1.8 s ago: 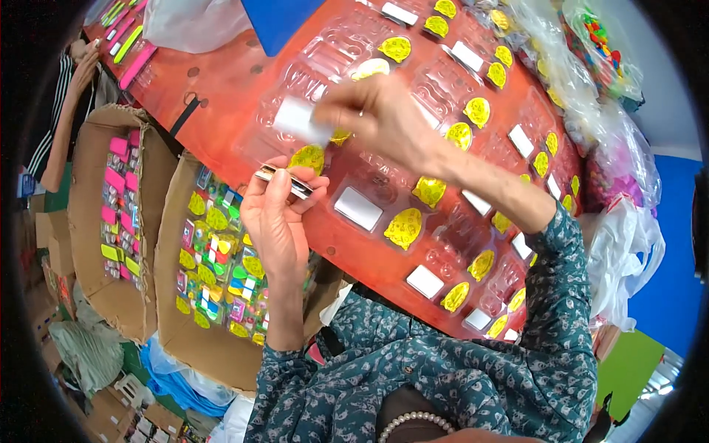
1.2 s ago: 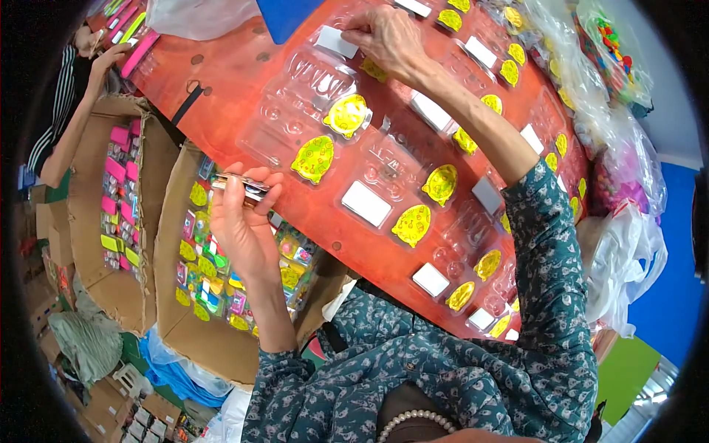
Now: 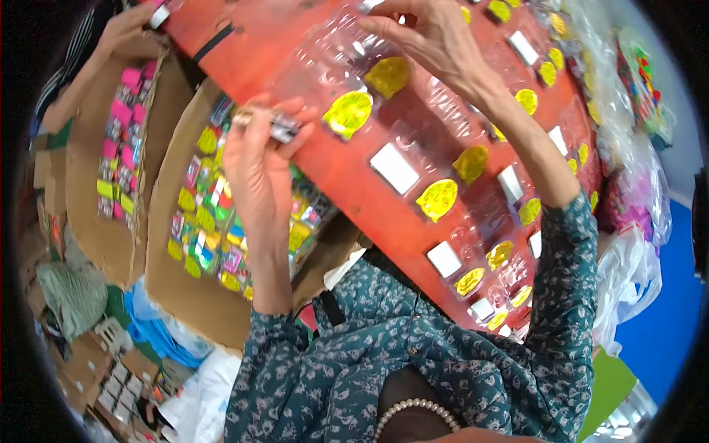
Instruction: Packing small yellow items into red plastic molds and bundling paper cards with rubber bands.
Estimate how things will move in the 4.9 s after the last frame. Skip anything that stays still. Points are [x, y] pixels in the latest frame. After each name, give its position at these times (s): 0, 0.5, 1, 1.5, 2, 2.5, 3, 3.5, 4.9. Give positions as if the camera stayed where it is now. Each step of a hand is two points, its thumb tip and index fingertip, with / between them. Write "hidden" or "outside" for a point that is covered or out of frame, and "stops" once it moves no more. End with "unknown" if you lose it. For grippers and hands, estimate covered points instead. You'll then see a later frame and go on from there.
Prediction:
white rectangular card: hidden [295, 129] [291, 118] [311, 71] [299, 83] [294, 80] [294, 79] [293, 81] [374, 123]
thin stack of white cards: [268, 124] [282, 150] [284, 137] [265, 142] [268, 129] [264, 126] [264, 120] [264, 119] [495, 289]
left hand: [261, 113]/[267, 97] [277, 141]/[276, 119] [278, 129]/[277, 114] [257, 128]/[268, 118] [261, 117]/[268, 109] [253, 113]/[262, 107] [256, 107]/[264, 101] [257, 105]/[263, 98] [468, 274]/[474, 256]
right hand: [375, 25]/[382, 26] [326, 136]/[321, 130] [323, 133]/[332, 130] [320, 70]/[333, 71] [313, 71]/[325, 71] [318, 87]/[315, 82] [328, 84]/[332, 80] [324, 77]/[324, 76] [489, 298]/[490, 292]

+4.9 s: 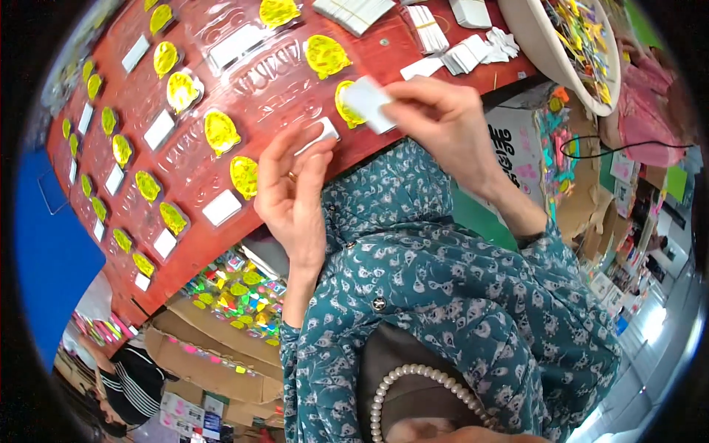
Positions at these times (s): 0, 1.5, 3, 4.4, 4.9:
thin stack of white cards: [369, 104] [402, 51] stops
narrow white paper strip: hidden [442, 93] [338, 92] [276, 135] [274, 138]
narrow white paper strip: hidden [441, 93] [337, 91] [276, 133] [275, 135]
left hand: [315, 156]/[297, 127] [374, 144]/[374, 133] [303, 91]/[300, 66] [267, 138]/[256, 120] [268, 141]/[258, 121]
right hand: [389, 109]/[384, 97] [444, 120]/[438, 106] [369, 82]/[350, 61] [330, 126]/[325, 120] [328, 134]/[315, 123]

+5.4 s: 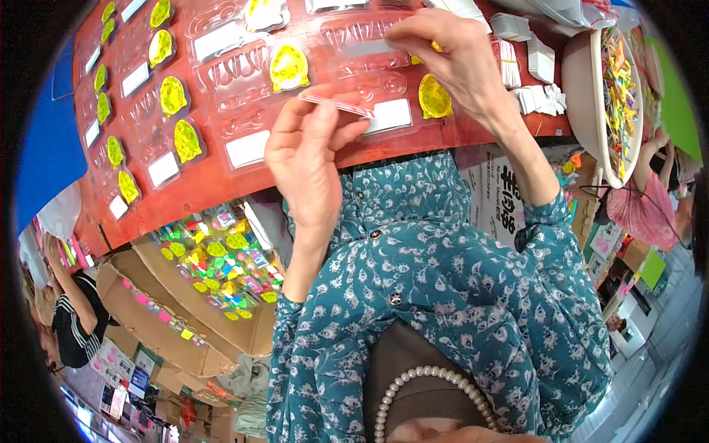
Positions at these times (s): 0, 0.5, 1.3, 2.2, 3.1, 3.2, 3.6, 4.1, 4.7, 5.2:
narrow white paper strip: [369, 48] [360, 51] [392, 52] stops
narrow white paper strip: [338, 105] [350, 91] outside outside outside outside outside outside stops
left hand: [323, 101]/[327, 85] [344, 86]/[345, 74] [352, 51]/[354, 38] [363, 62]/[362, 49] [374, 30]/outside [372, 30]/outside [366, 29]/[349, 0] [368, 21]/outside [418, 35]/[423, 7] [455, 32]/[454, 12]
right hand: [401, 41]/[398, 30] [388, 41]/[388, 35] outside outside outside outside outside outside [468, 28]/outside [541, 77]/[548, 62]

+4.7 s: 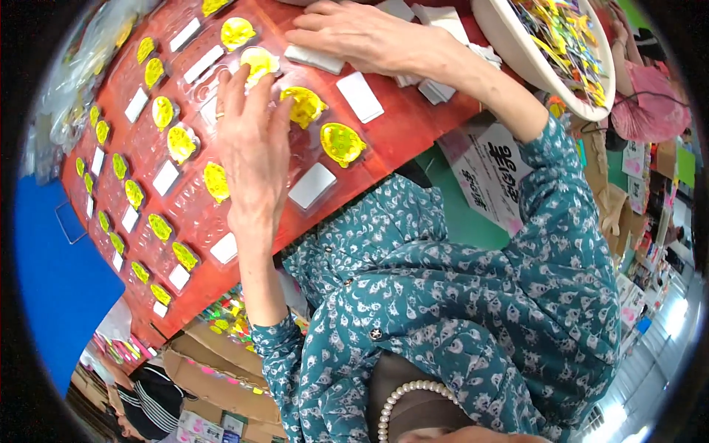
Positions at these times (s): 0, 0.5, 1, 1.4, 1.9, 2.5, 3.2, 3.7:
thick bundle of white and red paper strips: [315, 56] [315, 56] [336, 42] [332, 53] [316, 98] [297, 122] [291, 144] [287, 147]
small stack of white paper strips: hidden hidden hidden hidden [361, 99] [344, 116] [410, 94] [386, 107]
yellow rubber band: hidden [324, 59] [324, 70] [324, 81] [356, 126] [346, 141] [316, 160] [312, 162]
left hand: [282, 102]/[270, 75] [324, 66]/[307, 51] [337, 66]/[314, 27] [359, 78]/[296, 5] [339, 110]/[317, 70] [340, 128]/[319, 98] [311, 144]/[300, 124] [294, 148]/[285, 126]
right hand: [334, 51]/[299, 35] [429, 48]/[430, 26] [390, 80]/[410, 59] [364, 56]/[389, 21] [350, 88]/[339, 73] [332, 113]/[321, 92] [398, 87]/[389, 72] [390, 124]/[392, 95]

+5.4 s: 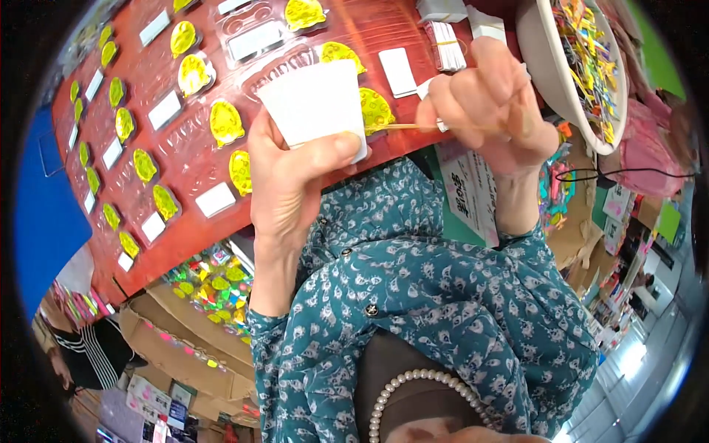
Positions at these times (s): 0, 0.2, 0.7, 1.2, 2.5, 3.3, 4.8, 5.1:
thick bundle of white and red paper strips: [316, 107] [306, 123] [277, 122] [340, 128] [274, 105] [335, 163] [309, 132] [321, 162]
yellow rubber band: [415, 126] [331, 103] [347, 132] hidden [276, 122] [339, 173] hidden hidden
left hand: [354, 138]/[331, 88] [346, 153]/[303, 92] [304, 141]/[277, 98] [337, 146]/[327, 100] [316, 121]/[294, 91] [325, 164]/[312, 100] [257, 126]/[273, 118] [288, 152]/[301, 132]
right hand: [538, 114]/[484, 74] [522, 43]/outside [404, 140]/[396, 125] [333, 72]/[332, 89] [298, 122]/[307, 96] [318, 139]/[324, 148] [307, 87]/[321, 86] [299, 141]/[307, 123]

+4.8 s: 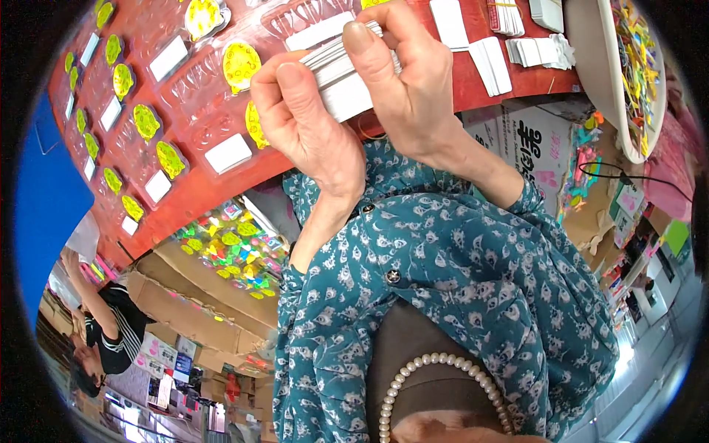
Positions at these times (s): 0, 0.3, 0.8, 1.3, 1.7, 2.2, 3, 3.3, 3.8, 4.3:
thick bundle of white and red paper strips: [346, 75] [356, 110] [356, 116] [367, 144] [362, 148] [362, 153] [303, 168] [303, 168] [332, 162] [326, 147]
yellow rubber band: hidden hidden hidden hidden hidden hidden [370, 117] [373, 133] [377, 125] [378, 104]
left hand: [284, 65]/[302, 58] [318, 97]/[333, 76] [388, 163]/[386, 129] [412, 167]/[398, 116] [411, 180]/[396, 121] [396, 183]/[393, 124] [339, 177]/[323, 144] [355, 169]/[333, 125] [375, 187]/[369, 138] [368, 164]/[359, 125]
right hand: [350, 24]/[362, 28] [335, 84]/[343, 66] [334, 127]/[332, 89] [358, 117]/[358, 104] [383, 117]/[346, 108] [387, 200]/[337, 105] [403, 140]/[386, 127] [392, 134]/[390, 127] [384, 122]/[381, 118] [416, 77]/[414, 98]

